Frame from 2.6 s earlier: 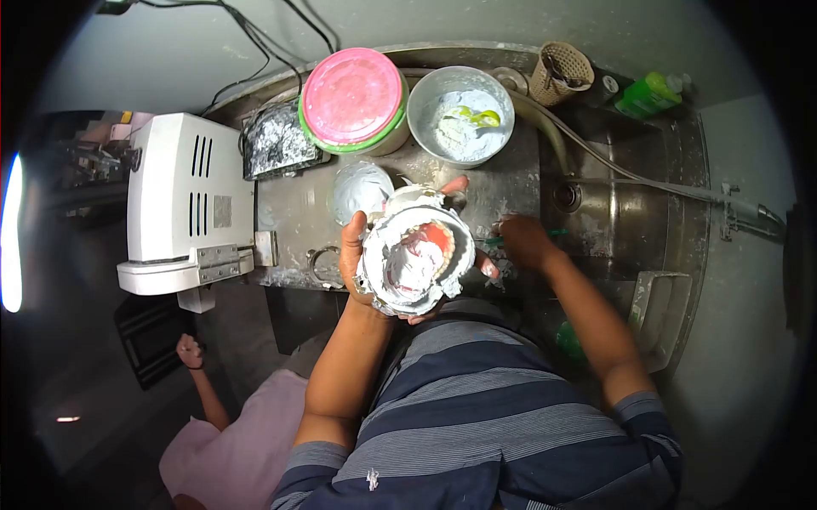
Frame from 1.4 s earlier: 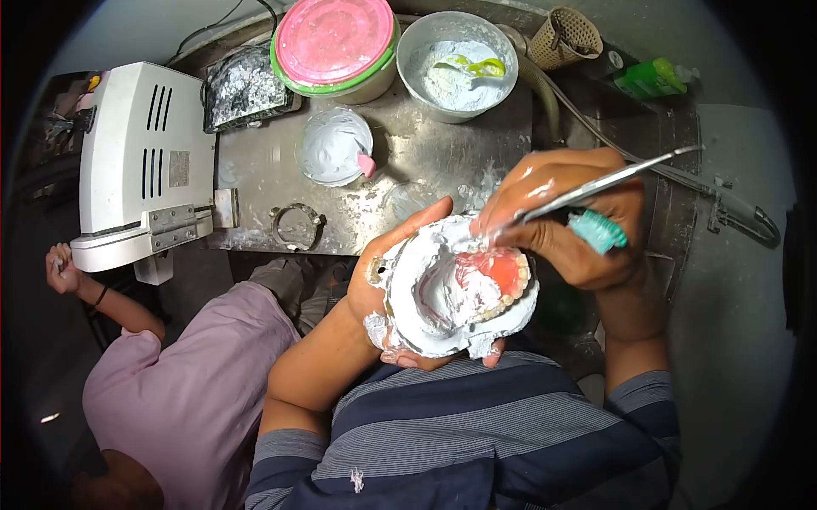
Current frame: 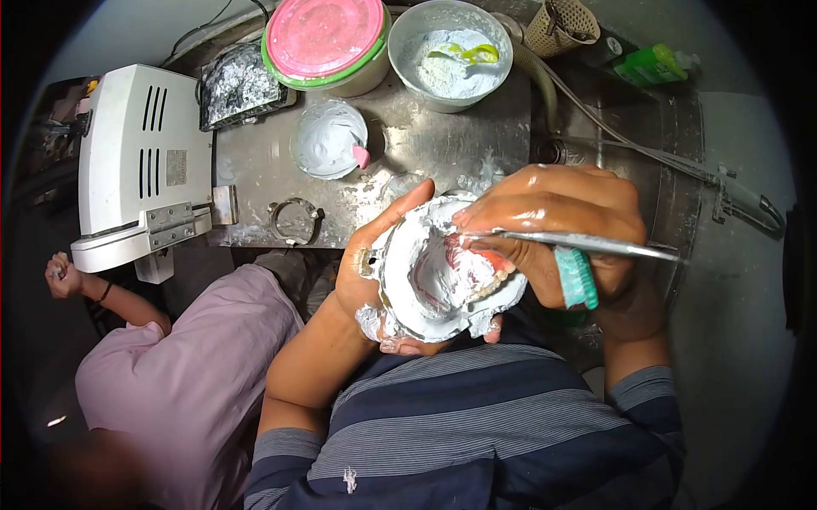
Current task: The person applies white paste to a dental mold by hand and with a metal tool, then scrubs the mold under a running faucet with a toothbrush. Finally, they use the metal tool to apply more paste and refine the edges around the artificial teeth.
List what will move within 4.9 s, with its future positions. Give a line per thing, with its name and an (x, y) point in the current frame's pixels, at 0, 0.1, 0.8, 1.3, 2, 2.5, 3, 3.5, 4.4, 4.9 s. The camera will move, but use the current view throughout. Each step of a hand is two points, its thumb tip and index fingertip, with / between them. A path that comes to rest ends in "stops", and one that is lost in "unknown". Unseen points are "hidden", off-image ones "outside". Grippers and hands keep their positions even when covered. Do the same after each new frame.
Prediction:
dental mold in metal flask: (447, 269) (442, 267) (447, 267) (436, 268) (448, 297) (453, 311) (435, 298) (412, 237) (378, 202) (366, 173)
metal dental spatula: (574, 241) (582, 272) (585, 281) (583, 317) (580, 171) (610, 221) (622, 213) (610, 215) (572, 173) (550, 233)
green toothbrush: (574, 274) (563, 286) (563, 280) (551, 298) (584, 207) (602, 259) (620, 249) (623, 247) (587, 206) (571, 272)
left hand: (411, 182)/(511, 224) (410, 181)/(511, 218) (415, 188)/(509, 228) (401, 186)/(497, 220) (419, 202)/(502, 240) (411, 207)/(490, 247) (389, 200)/(460, 219) (353, 146)/(460, 156) (314, 127)/(447, 121) (281, 118)/(424, 89)
right hand: (484, 269)/(477, 220) (483, 274)/(477, 245) (505, 296)/(479, 246) (493, 304)/(475, 253) (502, 243)/(498, 228) (535, 277)/(521, 255) (545, 263)/(533, 235) (529, 227)/(537, 212) (504, 176)/(497, 164) (489, 219)/(486, 206)

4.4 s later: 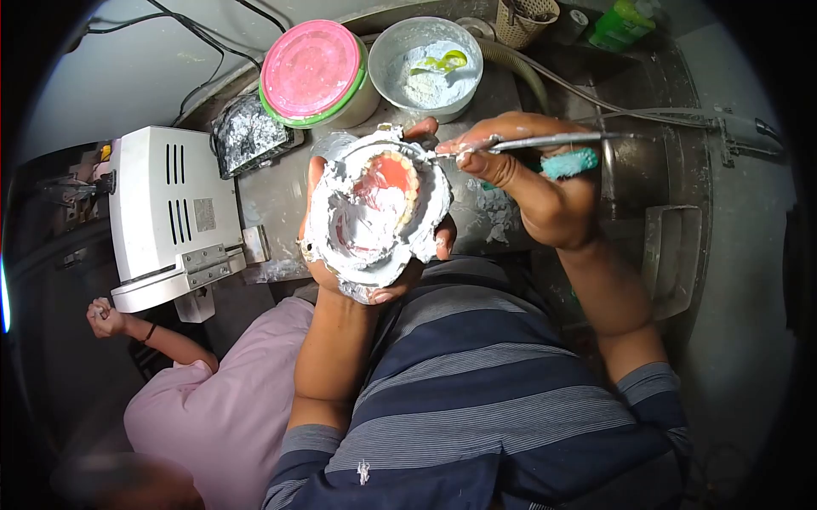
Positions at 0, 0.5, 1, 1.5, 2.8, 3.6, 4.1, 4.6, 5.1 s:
dental mold in metal flask: (377, 210) (360, 187) (346, 175) (342, 172) (329, 190) (381, 166) (371, 174) (445, 143) (577, 103)
metal dental spatula: (536, 142) (529, 201) (505, 160) (501, 149) (503, 159) (505, 150) (505, 150) (505, 150) hidden
green toothbrush: (555, 167) (555, 233) (511, 189) (501, 191) (512, 200) (494, 240) (628, 147) (642, 142) (736, 170)
left hand: (310, 157)/(423, 128) (280, 154)/(396, 105) (262, 169)/(342, 105) (258, 184)/(340, 110) (243, 197)/(308, 117) (300, 157)/(375, 108) (281, 161)/(370, 101) (356, 106)/(465, 83) (527, 40)/(582, 57)
right hand: (470, 160)/(463, 151) (466, 201)/(460, 189) (447, 177)/(442, 168) (449, 163)/(442, 155) (485, 153)/(489, 165) (474, 244)/(429, 170) (643, 106)/(635, 100) (643, 103)/(633, 100) (729, 152)/(737, 152)

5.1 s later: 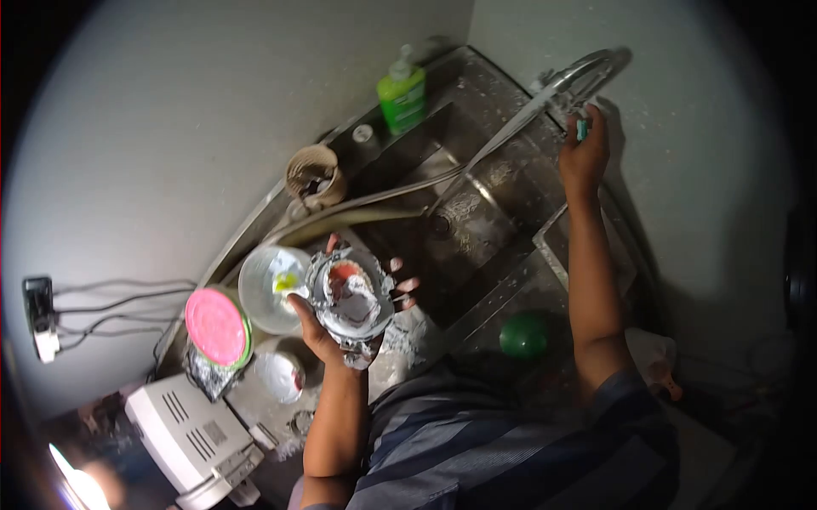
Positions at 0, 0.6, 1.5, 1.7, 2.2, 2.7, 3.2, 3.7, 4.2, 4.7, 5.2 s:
dental mold in metal flask: (349, 295) (396, 201) (532, 143) (514, 145) (509, 150) (523, 162) (523, 157) (515, 158) (526, 153) (522, 135) (504, 144)
green toothbrush: (582, 131) (574, 123) (589, 125) (580, 124) (575, 130) (561, 142) (571, 136) (554, 137) (562, 132) (596, 122) (586, 138)
metal faucet handle: (574, 112) (568, 103) (597, 99) (597, 99) (597, 99) (597, 99) (597, 99) (598, 101) (599, 102) (601, 104) (587, 109)
left hand: (280, 294)/(338, 238) (334, 184)/(395, 155) (495, 102)/(536, 114) (480, 102)/(525, 119) (478, 106)/(523, 126) (506, 109)/(540, 147) (497, 109)/(547, 146) (515, 99)/(536, 141) (522, 104)/(552, 146) (514, 96)/(551, 125) (495, 94)/(533, 134)
right hand: (563, 122)/(572, 110) (572, 121)/(578, 104) (581, 122)/(581, 128) (575, 117)/(579, 114) (573, 131)/(576, 118) (544, 136)/(547, 138) (553, 129)/(560, 137) (540, 133)/(551, 140) (549, 124)/(563, 135) (577, 108)/(590, 111) (564, 128)/(581, 119)

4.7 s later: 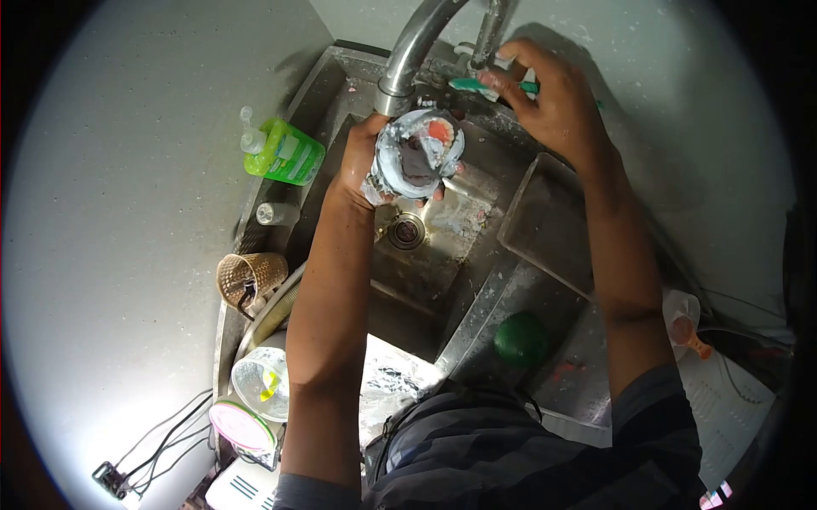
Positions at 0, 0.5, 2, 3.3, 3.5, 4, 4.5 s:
dental mold in metal flask: (419, 153) (401, 175) (414, 184) (412, 169) (419, 169) (414, 174) (397, 170)
green toothbrush: (517, 88) (510, 115) (464, 125) (475, 119) (474, 124) (483, 129) (479, 141)
metal faucet handle: (506, 74) (489, 89) hidden (481, 89) stops
left hand: (388, 104)/(453, 120) (362, 115)/(435, 140) (385, 116)/(434, 137) (378, 119)/(448, 131) (388, 127)/(456, 136) (366, 130)/(435, 134) (342, 124)/(417, 135)
right hand: (480, 82)/(504, 72) (472, 117)/(495, 88) (444, 109)/(460, 106) (444, 123)/(469, 118) (448, 125)/(459, 119) (445, 138)/(466, 133) (438, 147)/(454, 139)

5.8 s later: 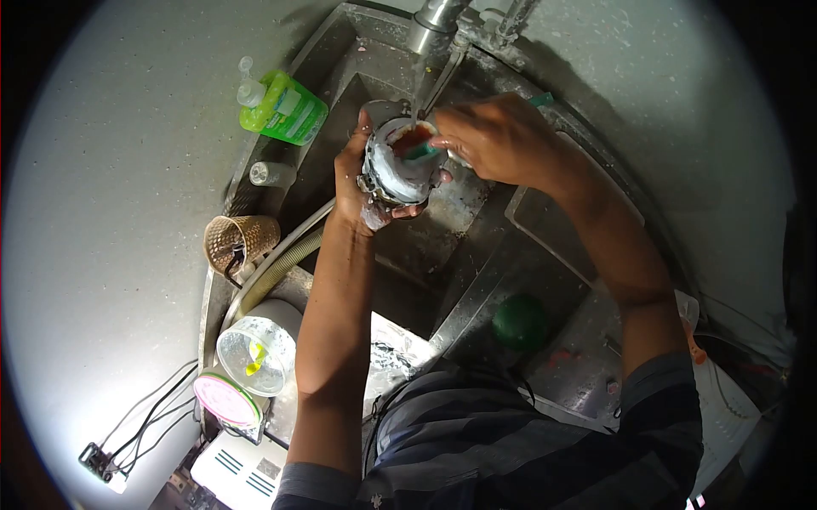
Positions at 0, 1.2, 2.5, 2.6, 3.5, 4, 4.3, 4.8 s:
dental mold in metal flask: (405, 159) (398, 166) (395, 170) (397, 173) (380, 133) (384, 128) (399, 118) (413, 112)
green toothbrush: (475, 126) (461, 134) (453, 145) (445, 137) (450, 164) (455, 161) (477, 144) (471, 132)
left hand: (358, 115)/(430, 127) (364, 127)/(426, 131) (321, 169)/(385, 119) (320, 173)/(398, 127) (357, 154)/(362, 114) (378, 173)/(375, 122) (353, 114)/(397, 95) (352, 100)/(405, 84)
right hand: (441, 137)/(455, 126) (441, 133)/(467, 123) (415, 141)/(421, 124) (411, 136)/(415, 121) (445, 161)/(459, 175) (448, 152)/(458, 163) (468, 142)/(482, 147) (478, 131)/(491, 138)

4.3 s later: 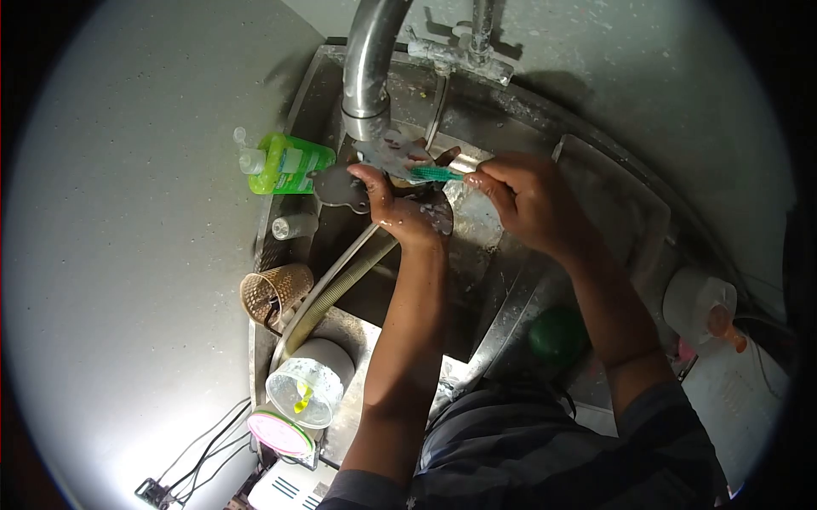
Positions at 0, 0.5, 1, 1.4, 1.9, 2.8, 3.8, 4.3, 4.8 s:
dental mold in metal flask: (393, 163) (407, 153) (412, 159) (412, 164) (422, 173) (409, 179) (408, 185) (391, 192) (386, 225)
green toothbrush: (472, 178) (465, 167) (464, 163) (462, 166) (453, 173) (451, 175) (455, 187) (457, 180) (447, 216)
left hand: (347, 171)/(387, 139) (344, 154)/(394, 125) (358, 154)/(410, 131) (362, 152)/(417, 139) (372, 154)/(433, 147) (366, 171)/(423, 159) (359, 178)/(406, 162) (403, 214)/(370, 194) (336, 234)/(366, 202)
right hand: (463, 179)/(479, 180) (471, 164)/(487, 168) (459, 158)/(472, 161) (462, 161)/(473, 159) (454, 170)/(486, 163) (454, 168)/(483, 162) (454, 180)/(483, 175) (456, 180)/(483, 181) (446, 217)/(476, 220)

